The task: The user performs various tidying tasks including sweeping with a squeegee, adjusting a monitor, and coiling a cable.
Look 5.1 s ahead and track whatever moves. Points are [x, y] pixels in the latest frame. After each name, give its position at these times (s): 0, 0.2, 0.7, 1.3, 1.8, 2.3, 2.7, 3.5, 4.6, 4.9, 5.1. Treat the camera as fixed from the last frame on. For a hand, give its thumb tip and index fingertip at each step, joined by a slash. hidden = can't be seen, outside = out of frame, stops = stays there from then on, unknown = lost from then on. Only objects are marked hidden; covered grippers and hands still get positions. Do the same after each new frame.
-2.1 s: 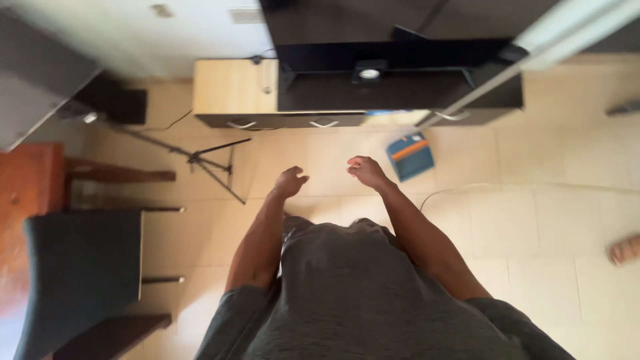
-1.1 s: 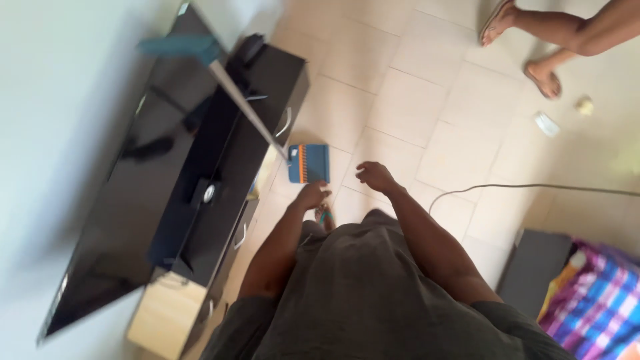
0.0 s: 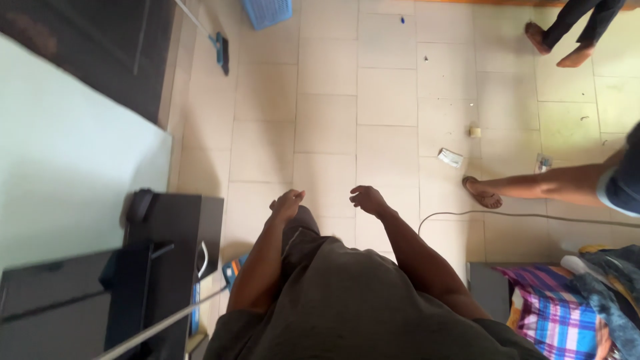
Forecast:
blue laundry basket with pink clothes: [268, 11] [268, 11] [268, 11] [268, 11] [268, 11] [268, 11] [268, 11] outside outside outside outside
left hand: [305, 193]/[301, 195] [314, 173]/[307, 174] [329, 105]/[322, 105] outside/[341, 0] outside outside outside outside outside outside outside
right hand: [354, 199]/[352, 195] [363, 173]/[363, 170] [375, 73]/[374, 71] outside outside outside outside outside outside outside outside

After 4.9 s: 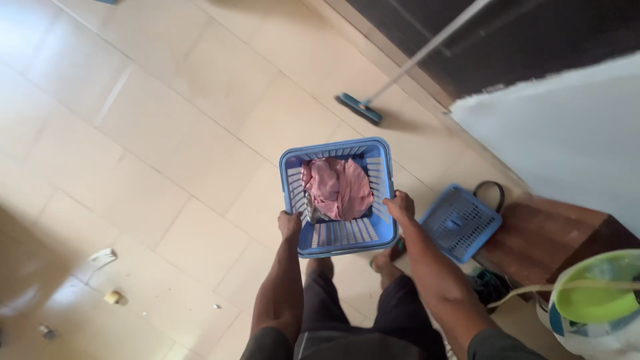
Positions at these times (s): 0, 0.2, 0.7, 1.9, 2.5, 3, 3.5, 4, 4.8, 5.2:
blue laundry basket with pink clothes: [337, 196] [333, 178] [327, 122] [295, 48] [284, 45] outside stops
left hand: [301, 211]/[289, 212] [290, 202]/[283, 200] [286, 143]/[282, 141] [226, 33]/[217, 24] [233, 36]/[213, 17] [239, 33]/[229, 14] [219, 53]/[217, 48] [265, 49]/[267, 35] [375, 90]/[386, 79] [392, 92]/[402, 90]
right hand: [384, 198]/[392, 196] [380, 175]/[385, 171] [374, 107]/[383, 99] [316, 42]/[326, 51] [305, 38]/[318, 35] [300, 47]/[309, 37] [303, 81]/[317, 81] [324, 140]/[334, 145] [367, 173]/[371, 179] [376, 182]/[376, 188]

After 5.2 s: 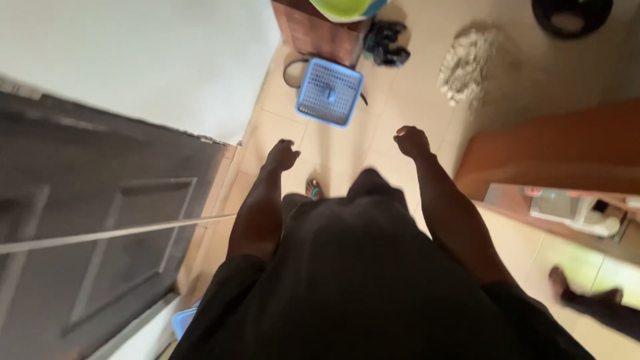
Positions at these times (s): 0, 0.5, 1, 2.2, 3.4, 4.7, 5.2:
black belt with metal buckle: [295, 73] [295, 73] [295, 73] [295, 73] [277, 42] [340, 109] [332, 99]
small yellow and black packet: hidden hidden hidden [313, 48] [313, 21] [384, 147] [390, 96]
left hand: [300, 154]/[292, 144] [318, 114]/[311, 108] [319, 100]/[312, 96] [306, 83]/[302, 82] [297, 26]/[294, 30] [324, 111]/[346, 100] [348, 126]/[332, 112]
right hand: [392, 139]/[397, 135] [379, 104]/[381, 104] [370, 80]/[373, 80] [347, 55]/[351, 50] [319, 3]/[318, 11] [392, 145]/[388, 135] [393, 81]/[386, 85]

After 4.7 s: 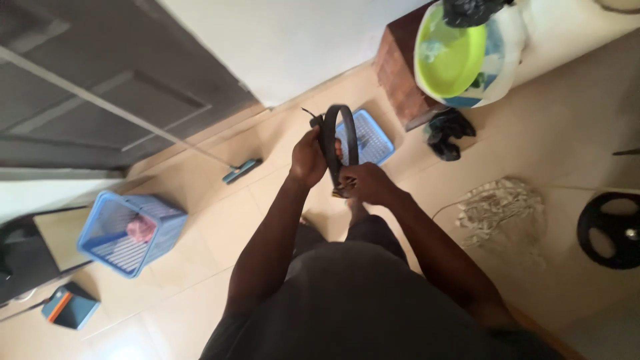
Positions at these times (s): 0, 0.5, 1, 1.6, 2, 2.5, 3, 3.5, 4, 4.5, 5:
black belt with metal buckle: [338, 143] [337, 136] [273, 171] [158, 257] [119, 301] [99, 313] outside outside outside outside outside
small yellow and black packet: [341, 189] [372, 158] [304, 149] [216, 229] [171, 262] [143, 248] [151, 234] [121, 258] [73, 298] outside outside
left hand: [315, 125]/[335, 130] [318, 145]/[317, 128] [295, 181]/[287, 177] [185, 246]/[190, 238] [140, 290]/[151, 283] [102, 321]/[104, 324] outside [5, 337]/[6, 344] outside outside outside
right hand: [342, 187]/[345, 179] [376, 146]/[370, 144] [280, 140]/[286, 149] [177, 247]/[171, 237] [137, 276]/[144, 277] [114, 258]/[125, 257] [134, 237]/[145, 234] outside outside outside outside

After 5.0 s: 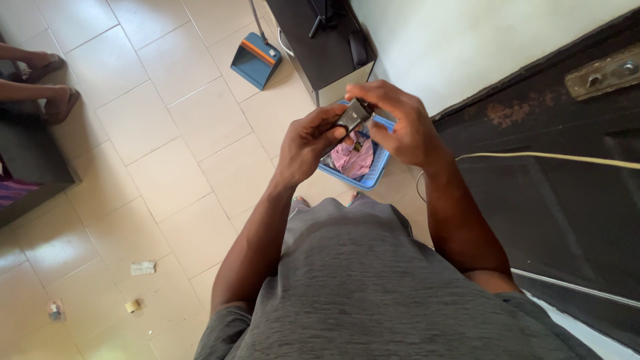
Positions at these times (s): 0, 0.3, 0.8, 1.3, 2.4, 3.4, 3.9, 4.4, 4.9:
black belt with metal buckle: [351, 117] [353, 113] [334, 107] [319, 141] [305, 132] [290, 122] [321, 152] [306, 200] [313, 234]
left hand: [341, 131]/[346, 109] [348, 133]/[342, 106] [332, 109]/[333, 91] [302, 117]/[305, 98] [325, 143]/[323, 130] [266, 120]/[290, 113] [287, 140]/[311, 148] [297, 181]/[314, 187] [316, 228]/[324, 215]
right hand: [377, 130]/[352, 82] [373, 117]/[353, 88] [336, 152]/[337, 93] [356, 131]/[350, 131] [328, 127]/[328, 126] [319, 156]/[322, 148] [328, 139]/[350, 89] [310, 165]/[304, 171] [296, 202]/[303, 206]

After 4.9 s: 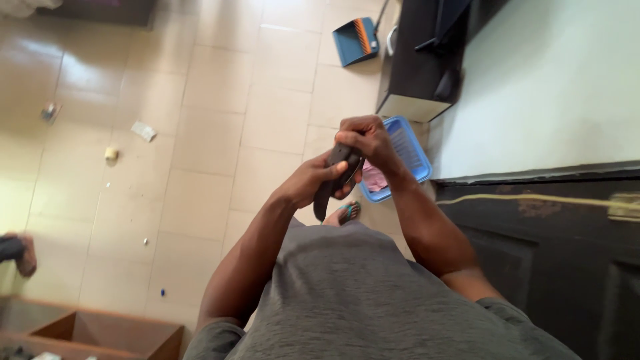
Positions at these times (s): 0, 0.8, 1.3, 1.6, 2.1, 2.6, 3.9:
black belt with metal buckle: [336, 172] [201, 153] [127, 217] [114, 316] outside outside outside
left hand: [346, 163]/[356, 163] [178, 150]/[191, 149] [118, 237]/[127, 226] [117, 337]/[119, 327] outside outside outside
right hand: [340, 136]/[342, 146] [252, 177]/[223, 118] [145, 193]/[127, 191] [101, 297]/[92, 291] outside outside outside

